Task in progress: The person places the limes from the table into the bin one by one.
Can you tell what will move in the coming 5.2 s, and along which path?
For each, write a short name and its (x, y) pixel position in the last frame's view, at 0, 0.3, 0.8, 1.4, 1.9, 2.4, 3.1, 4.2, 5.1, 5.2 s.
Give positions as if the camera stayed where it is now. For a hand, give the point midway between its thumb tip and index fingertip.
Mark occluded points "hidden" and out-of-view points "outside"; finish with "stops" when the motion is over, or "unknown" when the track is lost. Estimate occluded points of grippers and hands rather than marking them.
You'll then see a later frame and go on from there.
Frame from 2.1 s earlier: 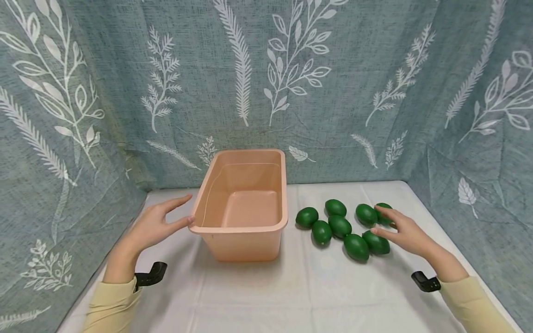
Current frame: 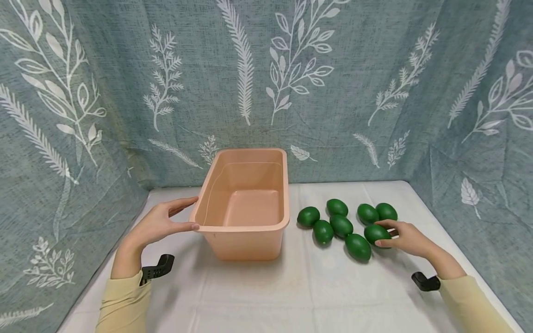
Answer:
green lime: (377, 235) (376, 226) (364, 210) (340, 188) (312, 178) (283, 179) (257, 180) (241, 221) hidden hidden
right hand: (360, 231) (360, 220) (348, 205) (325, 187) (297, 176) (268, 178) (242, 178) (300, 181) (338, 215) (340, 218)

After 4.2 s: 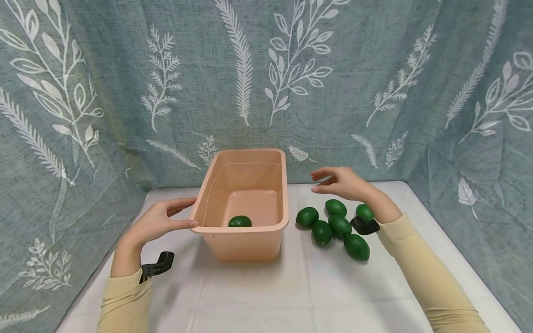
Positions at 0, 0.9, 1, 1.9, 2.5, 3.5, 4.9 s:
green lime: (356, 247) (356, 247) (356, 247) (355, 248) (361, 243) (337, 198) (261, 181)
right hand: (299, 182) (337, 216) (340, 219) (342, 240) (346, 236) (324, 190) (253, 173)

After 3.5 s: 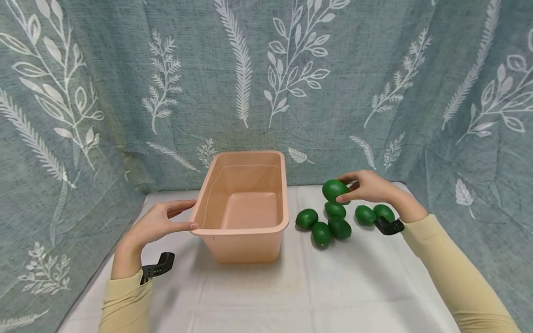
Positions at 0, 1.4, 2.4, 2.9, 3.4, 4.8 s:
green lime: (336, 191) (263, 176) (257, 220) stops
right hand: (323, 190) (253, 173) (276, 173) (315, 184) (346, 193) (372, 210)

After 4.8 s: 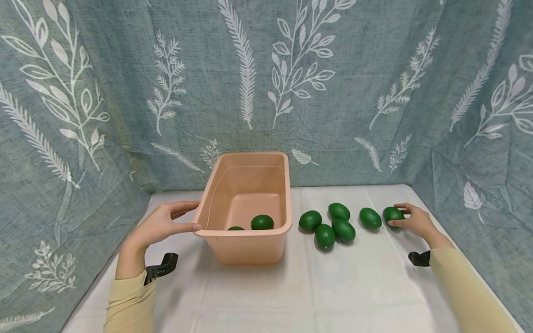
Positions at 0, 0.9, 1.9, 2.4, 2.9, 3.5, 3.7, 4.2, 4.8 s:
green lime: (394, 217) (376, 197) (309, 173) (279, 173) (258, 184) (256, 204) stops
right hand: (376, 212) (359, 192) (296, 170) (268, 171) (248, 173) (284, 171) (299, 175) (333, 190) (356, 206)

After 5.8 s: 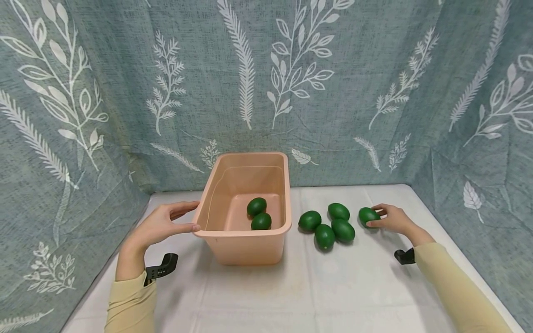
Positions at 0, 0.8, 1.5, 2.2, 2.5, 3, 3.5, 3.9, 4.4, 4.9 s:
green lime: (369, 217) (362, 201) (334, 183) (283, 172) (257, 209) stops
right hand: (355, 214) (348, 199) (322, 181) (275, 172) (261, 173) (270, 173) (299, 182) (315, 191) (327, 203) (334, 214)

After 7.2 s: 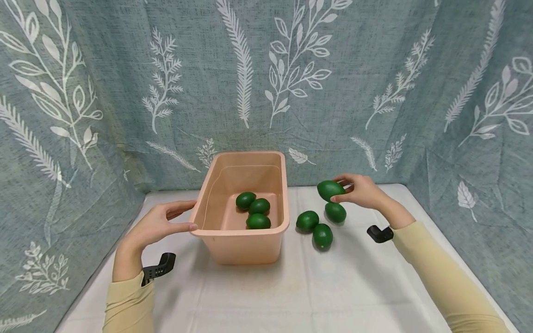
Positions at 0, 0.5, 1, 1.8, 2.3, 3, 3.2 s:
green lime: (331, 191) (309, 177) (288, 171) (236, 221) stops
right hand: (319, 190) (298, 175) (276, 169) (259, 165) (287, 175) (308, 198) (311, 205)

